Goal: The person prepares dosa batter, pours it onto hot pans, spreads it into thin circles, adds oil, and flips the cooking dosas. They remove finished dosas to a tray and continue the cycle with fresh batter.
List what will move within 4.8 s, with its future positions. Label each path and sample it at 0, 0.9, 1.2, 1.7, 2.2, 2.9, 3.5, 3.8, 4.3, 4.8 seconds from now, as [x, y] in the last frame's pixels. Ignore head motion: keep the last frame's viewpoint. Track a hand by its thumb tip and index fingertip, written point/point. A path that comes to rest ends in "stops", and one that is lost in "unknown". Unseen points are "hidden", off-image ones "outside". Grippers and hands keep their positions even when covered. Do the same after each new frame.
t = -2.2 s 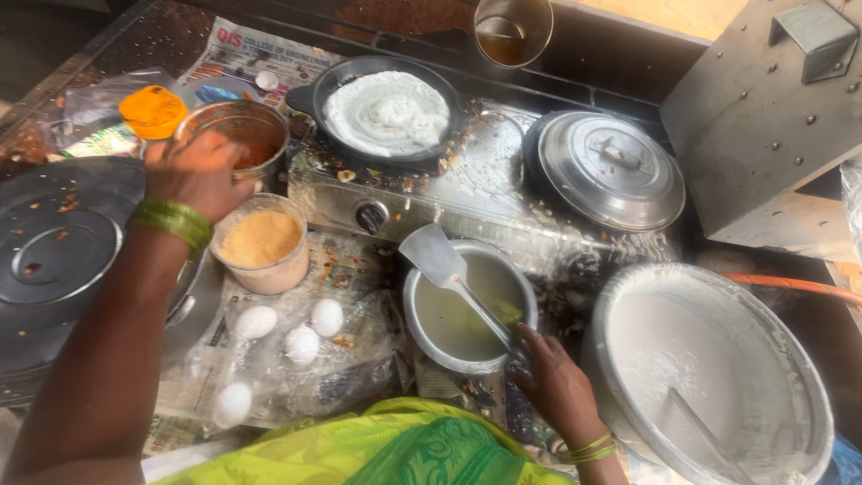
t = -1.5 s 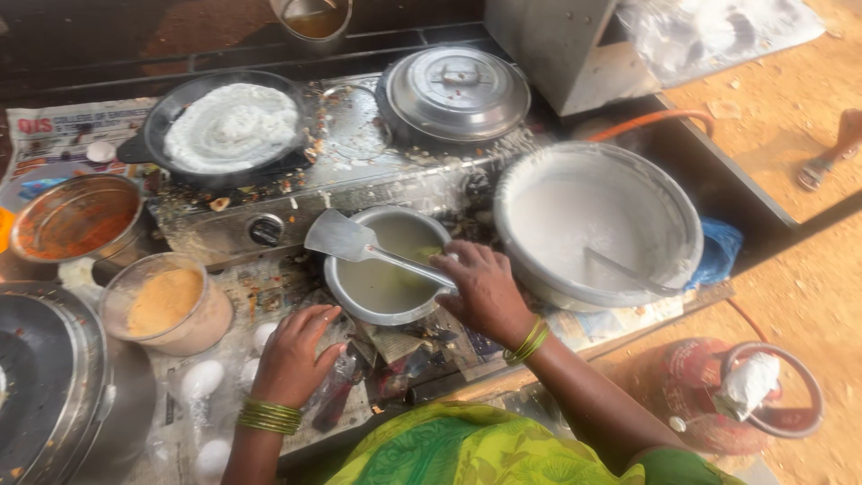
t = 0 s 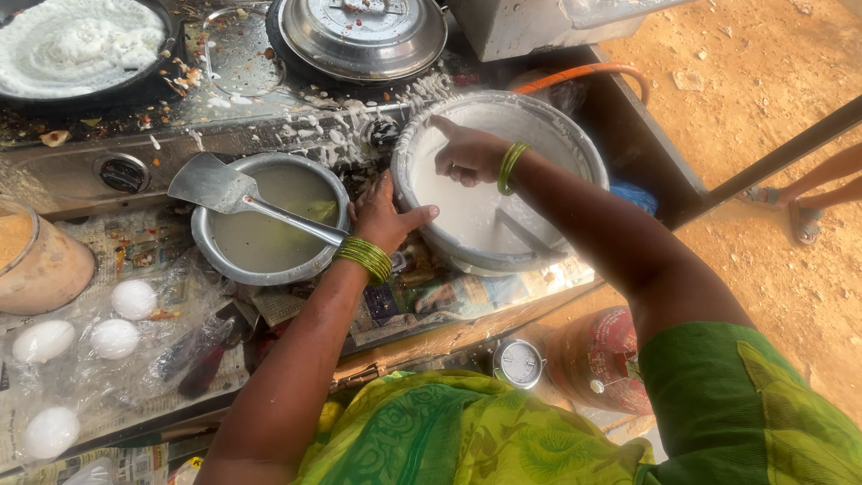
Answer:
steel spatula: [259, 206] [259, 206] [259, 206] [259, 206] [259, 206] [271, 218] [271, 225] stops
left hand: [441, 214]/[399, 168] [448, 216]/[391, 169] [447, 219]/[390, 171] [448, 215]/[395, 172] [447, 213]/[392, 171] [343, 230]/[324, 242] [311, 246]/[313, 247] [309, 249]/[311, 248] [279, 242]/[277, 236] [145, 188]/[115, 202]
right hand: [445, 173]/[437, 120] [477, 141]/[473, 140] [483, 133]/[481, 128] [495, 113]/[467, 84] [464, 148]/[420, 104] [367, 147]/[384, 141] [322, 214]/[321, 211] [298, 195]/[321, 210] [299, 211]/[292, 196] [375, 181]/[382, 140]

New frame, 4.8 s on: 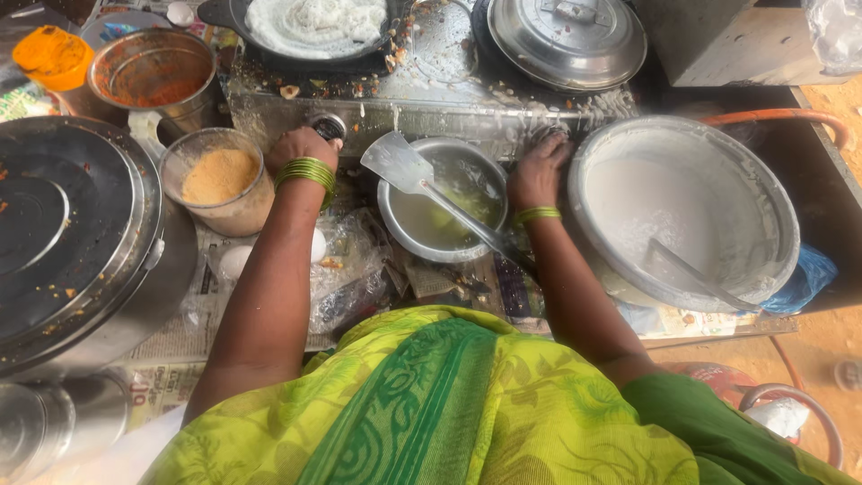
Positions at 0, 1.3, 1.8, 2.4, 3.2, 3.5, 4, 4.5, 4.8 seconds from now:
steel spatula: [434, 194] [434, 194] [434, 194] [434, 194] [673, 91] [670, 63] [596, 80] stops
domed steel lid with handle: [567, 32] [556, 39] [455, 43] outside stops
left hand: [338, 141]/[309, 149] [315, 144]/[307, 138] [300, 151]/[295, 137] [240, 251]/[236, 250] [173, 222]/[147, 179] [394, 221]/[401, 191] [460, 180]/[466, 161] [497, 103]/[492, 49] [509, 101]/[498, 23]
right hand: [530, 174]/[545, 137] [579, 22]/outside [473, 6]/[474, 4] [409, 89]/[400, 61] [740, 114]/[727, 124] [742, 89]/[726, 92] [638, 142]/[633, 121] [608, 134]/[607, 110] [610, 124]/[607, 102]

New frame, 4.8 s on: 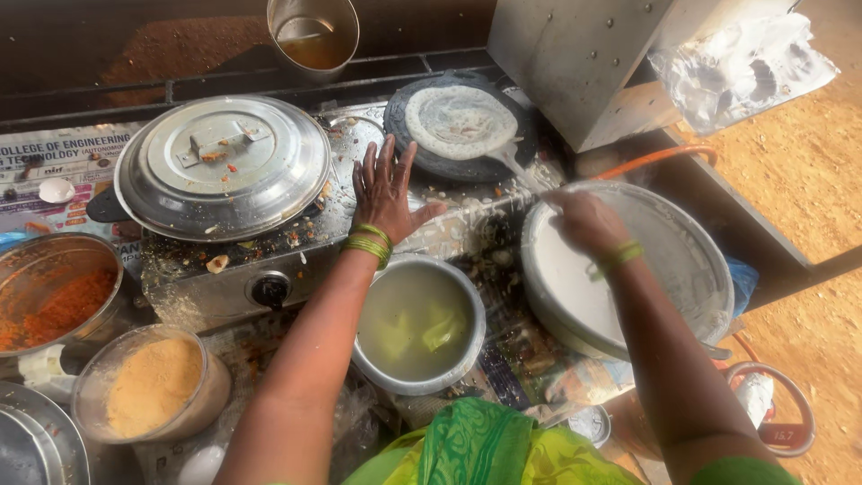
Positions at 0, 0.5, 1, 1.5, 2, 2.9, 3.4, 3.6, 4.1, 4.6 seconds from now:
steel spatula: [523, 175] [529, 141] [534, 143] [518, 157] [542, 157] [502, 148] [494, 132] [485, 133] [512, 108] [486, 140]
smaller thin dosa: [461, 121] [462, 114] [458, 104] [464, 111] [480, 107] [459, 113] [454, 104] [452, 105] [459, 76] [450, 129]
left hand: [444, 212]/[410, 143] [449, 211]/[416, 151] [447, 206]/[414, 154] [443, 185]/[434, 148] [458, 117]/[462, 123] [439, 183]/[402, 134] [444, 193]/[407, 146] stops
right hand: [551, 211]/[539, 188] [555, 190]/[551, 168] [557, 179]/[548, 155] [564, 202]/[549, 175] [597, 194]/[579, 173] [529, 174]/[513, 157] [511, 167]/[505, 151] [507, 172]/[499, 150] [538, 148]/[532, 131] [522, 179]/[514, 154]

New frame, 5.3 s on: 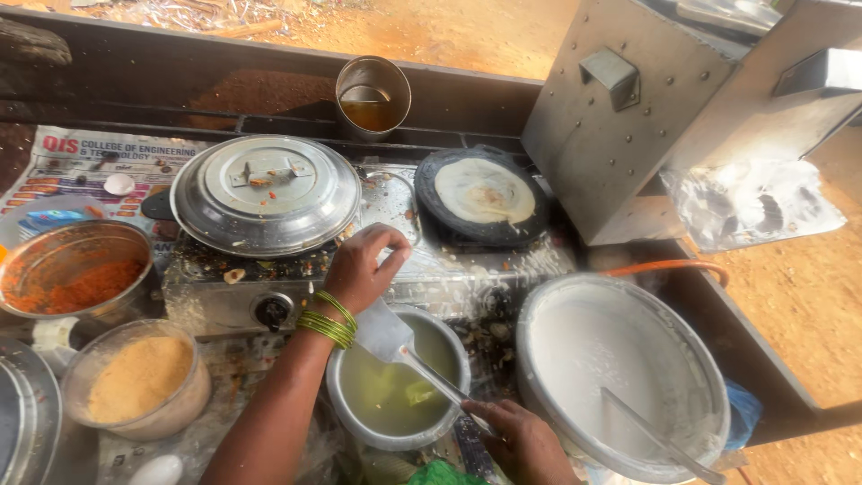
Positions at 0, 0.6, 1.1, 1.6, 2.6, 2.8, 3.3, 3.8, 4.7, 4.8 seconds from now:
steel spatula: [415, 364] [385, 378] [385, 378] [385, 378] [408, 343] [376, 199] [348, 189] [347, 205] [337, 207] [338, 198]
domed steel lid with handle: [265, 194] [248, 194] [238, 208] [191, 241] [63, 330] [41, 335] [57, 328] stops
left hand: [404, 247]/[398, 243] [276, 187]/[270, 160] [256, 189]/[247, 170] unknown
right hand: [481, 439]/[462, 402] [476, 148]/[484, 132] [454, 143]/[473, 151] [479, 185]/[475, 163] [465, 402]/[448, 363] [442, 224]/[428, 220] [406, 178]/[386, 168] [404, 188]/[384, 183] [399, 186]/[380, 187] [398, 182]/[381, 183]

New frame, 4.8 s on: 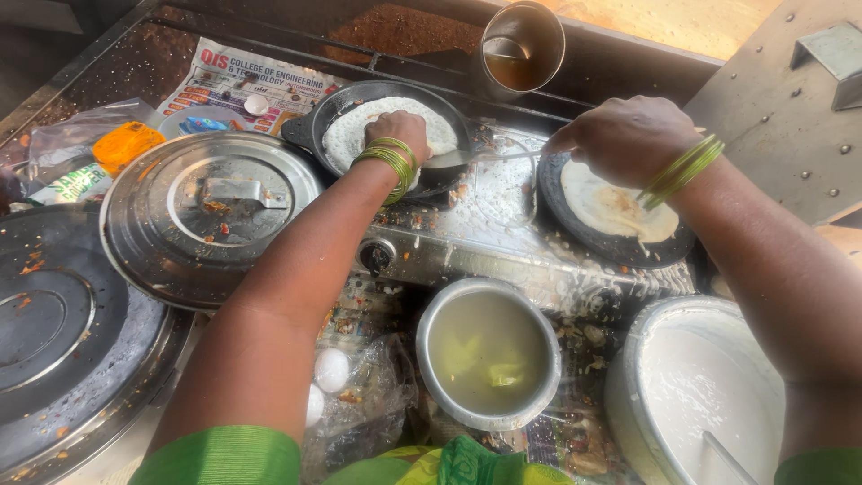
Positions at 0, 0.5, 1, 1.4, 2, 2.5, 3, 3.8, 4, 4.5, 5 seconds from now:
steel spatula: [488, 156] [488, 165] [468, 166] [457, 186] [443, 197] [513, 139] [455, 164] [466, 210] [450, 223] [490, 362] [494, 368]
larger thick dosa: [391, 135] [389, 142] [400, 148] [385, 154] [364, 157] [459, 63] [395, 146] stops
left hand: [421, 150]/[412, 135] [427, 139]/[414, 124] [372, 154]/[359, 150] [266, 189]/[246, 200] [215, 239]/[181, 244] [164, 268]/[73, 247] [135, 303]/[41, 281] [445, 392]/[432, 331] [453, 388]/[434, 333] [438, 382]/[405, 327] [461, 388]/[423, 330]
right hand: [575, 153]/[549, 151] [568, 161]/[543, 168] [514, 200]/[501, 179] [503, 209]/[485, 190] [491, 239]/[472, 216] [540, 190]/[525, 166] [498, 212]/[481, 178] [549, 261]/[515, 239] [531, 263]/[488, 239] [565, 451]/[552, 426] outside/[686, 484]

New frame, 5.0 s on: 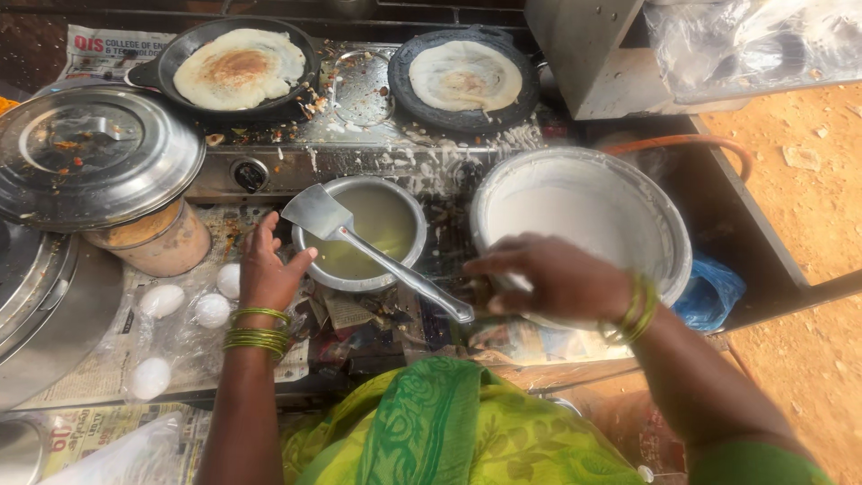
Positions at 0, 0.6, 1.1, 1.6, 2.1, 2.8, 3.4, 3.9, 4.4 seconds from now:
smaller thin dosa: [465, 75] [468, 89] [462, 78] [450, 12] [450, 100] stops
left hand: [315, 254]/[273, 213] [347, 126]/[350, 105] [449, 76]/[450, 11] outside [393, 137]/[395, 123] [384, 163]/[379, 154] outside outside [49, 328]/[75, 278]
right hand: [491, 302]/[465, 264] [496, 70]/[511, 61] [477, 62]/[485, 52] outside [488, 128]/[480, 123] [465, 86]/[466, 65] [302, 170]/[279, 137] [317, 213]/[303, 192] [317, 99]/[308, 112]

